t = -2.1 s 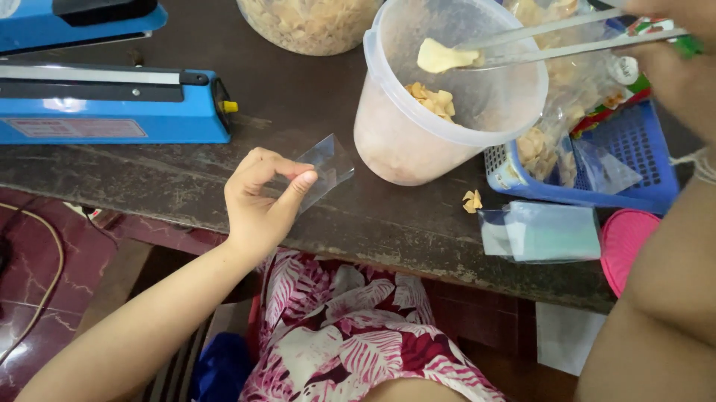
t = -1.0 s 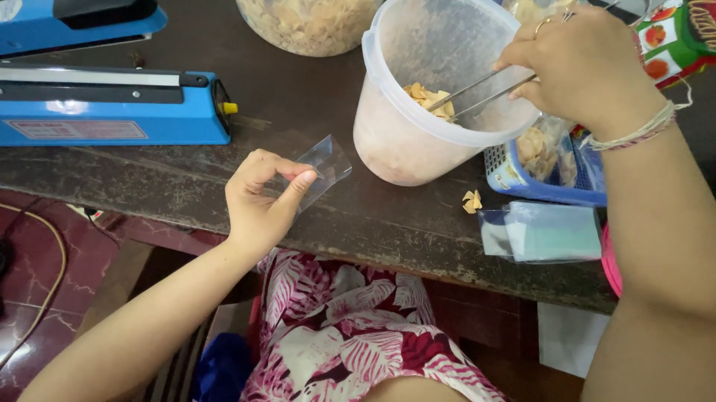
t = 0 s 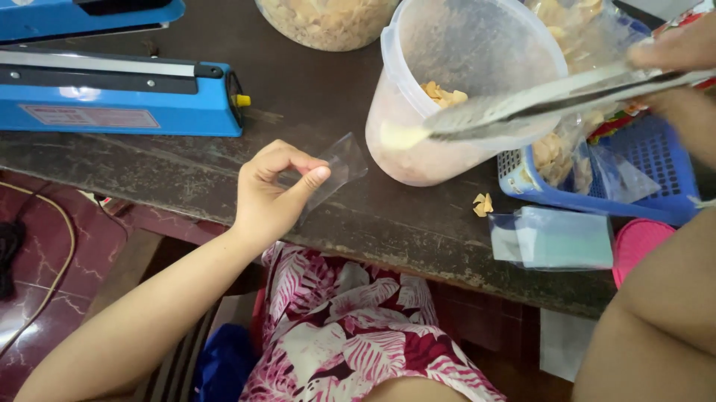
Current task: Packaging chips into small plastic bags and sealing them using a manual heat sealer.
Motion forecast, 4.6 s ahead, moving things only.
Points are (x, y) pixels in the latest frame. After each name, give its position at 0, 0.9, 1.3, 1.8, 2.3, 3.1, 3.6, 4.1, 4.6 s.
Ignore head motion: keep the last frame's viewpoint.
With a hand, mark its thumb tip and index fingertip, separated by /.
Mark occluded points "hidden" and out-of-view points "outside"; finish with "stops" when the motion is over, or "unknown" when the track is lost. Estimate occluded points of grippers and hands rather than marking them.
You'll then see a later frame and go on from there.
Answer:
metal tongs: (587, 92) (552, 113) (539, 123) (527, 128) (528, 137) (511, 116) (503, 108) (475, 100) (439, 127)
small clear plastic bag: (330, 172) (333, 190) (335, 196) (328, 195) (329, 205) (328, 213) (331, 206) (331, 187) (325, 188)
pale yellow chip: (403, 135) (375, 181) (373, 186) (356, 179) (355, 186) (343, 198) (332, 207) (323, 196) (310, 186)
left hand: (326, 169)/(322, 172) (335, 180)/(330, 182) (339, 184)/(334, 186) (334, 183)/(332, 183) (332, 191)/(331, 192) (330, 196)/(332, 201) (327, 190)/(326, 194) (342, 232)/(336, 157) (351, 209)/(344, 161)
right hand: (639, 86)/(640, 54) (573, 109)/(555, 73) (553, 112)/(536, 89) (525, 114)/(510, 103) (525, 135)/(499, 126) (507, 118)/(489, 104) (474, 82)/(476, 112) (425, 83)/(471, 134) (378, 127)/(418, 163)

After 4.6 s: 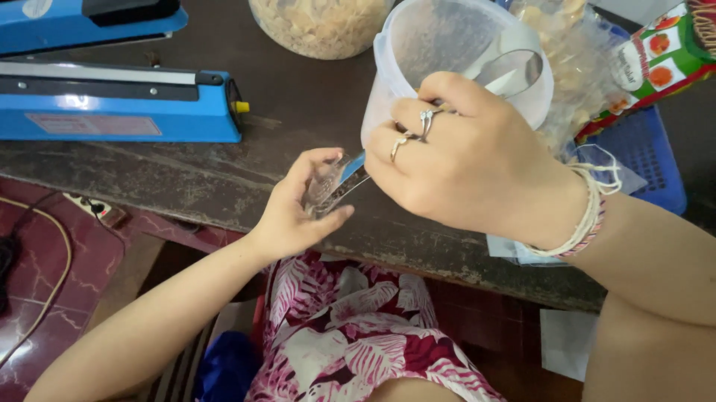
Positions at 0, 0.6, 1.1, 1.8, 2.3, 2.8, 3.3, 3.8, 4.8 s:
metal tongs: (431, 121) (577, 19) (508, 76) (499, 65) (555, 46) (514, 82) (478, 85) (502, 79) (531, 72)
small clear plastic bag: (324, 188) (307, 161) (316, 163) (323, 169) (327, 165) stops
small pale yellow chip: hidden hidden hidden hidden (424, 68) (367, 131) (330, 156) (314, 177) (310, 176)
left hand: (350, 208)/(343, 161) (328, 186)/(313, 150) (331, 190)/(312, 157) stops
right hand: (374, 122)/(412, 155) (626, 18)/(628, 46) (496, 115)/(494, 51) (488, 70)/(468, 51) (569, 52)/(571, 23) (576, 76)/(555, 49) (490, 68)/(474, 59) unknown

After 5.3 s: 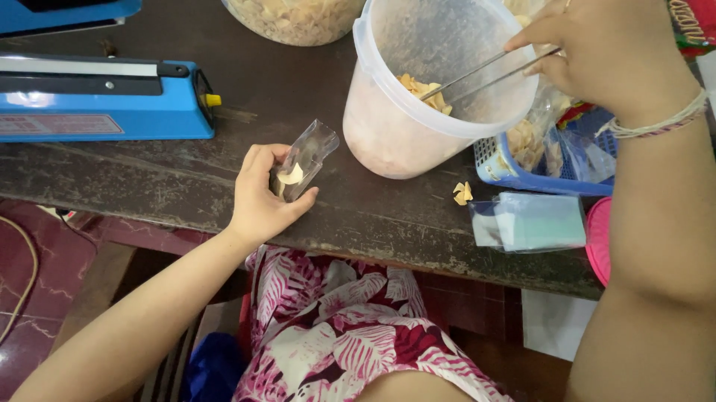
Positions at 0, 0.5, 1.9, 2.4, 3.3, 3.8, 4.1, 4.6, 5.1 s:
metal tongs: (526, 56) (534, 59) (495, 55) (450, 61) (442, 59) (423, 71) (417, 84) (430, 92) (432, 91)
clump of curled yellow chips: hidden hidden (352, 115) (310, 144) (303, 148) (293, 161) (293, 179) (301, 164) (296, 159)
left hand: (312, 190)/(293, 161) (313, 191)/(294, 160) (315, 190)/(295, 160) (313, 192)/(296, 161) (313, 188)/(294, 162) (313, 189)/(295, 164) (309, 186)/(296, 165) (300, 171)/(301, 153) (299, 170)/(303, 158)
right hand: (535, 60)/(518, 38) (548, 69)/(531, 29) (549, 37)/(536, 11) (464, 60)/(450, 41) (470, 35)/(453, 27) (464, 35)/(419, 62) (383, 67)/(386, 86) (478, 28)/(498, 67) (514, 73)/(505, 87)

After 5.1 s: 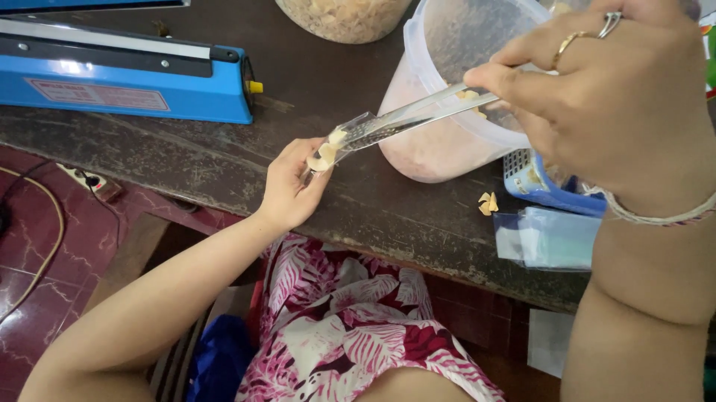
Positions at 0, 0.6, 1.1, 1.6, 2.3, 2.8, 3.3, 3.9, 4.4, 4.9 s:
metal tongs: (470, 95) (467, 97) (459, 105) (461, 97) (480, 91) (462, 95) (584, 24) (542, 73) (545, 69) (534, 69)
small clear plastic bag: (336, 147) (337, 149) (329, 148) (338, 157) (335, 159) (335, 165) (294, 138) (326, 150) (320, 142) (323, 141)
clump of curled yellow chips: (328, 150) (329, 151) (318, 147) (331, 162) (323, 163) (318, 173) (298, 150) (317, 161) (313, 152) (318, 148)
left hand: (328, 161)/(333, 150) (329, 163)/(331, 150) (330, 165)/(326, 139) (333, 170)/(330, 146) (333, 172)/(325, 159) (340, 178)/(329, 160) (327, 169)/(317, 151) (341, 180)/(317, 152) (325, 171)/(305, 152) (326, 159)/(322, 161)
right hand: (557, 83)/(545, 97) (531, 84)/(514, 101) (496, 75)/(470, 87) (527, 49)/(519, 42) (508, 88)/(480, 60) (536, 77)/(511, 82) (632, 51)/(622, 48) (543, 81)/(536, 49) (549, 72)/(538, 51) (535, 78)/(529, 45)

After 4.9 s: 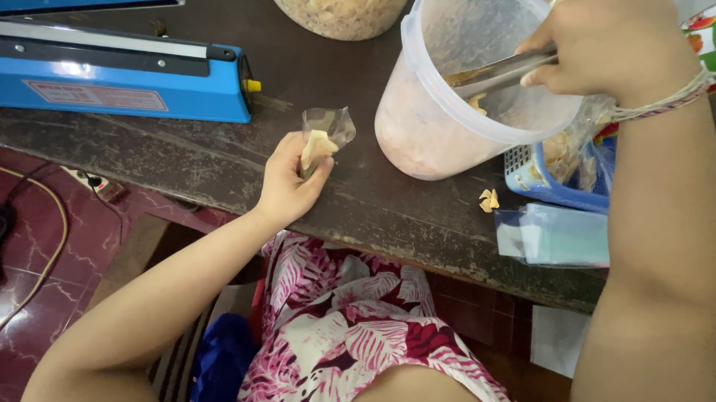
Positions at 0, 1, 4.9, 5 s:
metal tongs: (537, 65) (541, 57) hidden (600, 59)
left hand: (326, 158)/(322, 160) (333, 173)/(323, 141) (316, 169)/(324, 139) (317, 170)/(325, 139)
right hand: (537, 73)/(531, 40) (539, 82)/(515, 48) unknown

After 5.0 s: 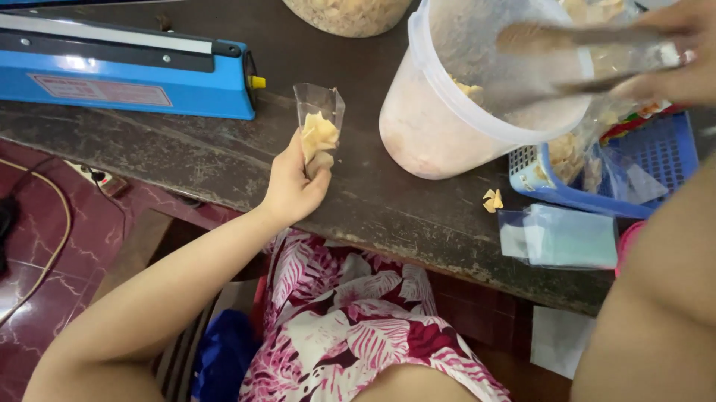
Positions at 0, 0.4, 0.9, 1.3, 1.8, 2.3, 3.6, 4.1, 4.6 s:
metal tongs: (604, 58) (560, 96) (571, 107) (571, 107) (571, 107) (571, 107) (561, 87) (554, 70) (546, 78)
small clear plastic bag: (319, 126) (325, 140) (337, 161) (348, 161) (348, 158) (346, 160) (334, 129) (332, 126) (325, 119)
clump of curled yellow chips: (319, 136) (324, 149) (336, 166) (347, 165) (347, 165) (344, 168) (332, 139) (333, 137) (328, 124)
left hand: (318, 167)/(326, 137) (324, 175)/(328, 137) (329, 184)/(340, 167) (347, 191)/(341, 154) (350, 194)/(344, 166) (357, 200)/(348, 161) (331, 164)/(326, 141) (333, 162)/(340, 149) (330, 170)/(320, 120)
right hand: (597, 105)/(605, 68) (534, 120)/(565, 47) (353, 167)/(361, 144) (368, 153)/(375, 155) (360, 162)/(366, 153) (362, 156)/(366, 154) (544, 112)/(581, 73) (560, 96)/(537, 65) (552, 86)/(546, 70)

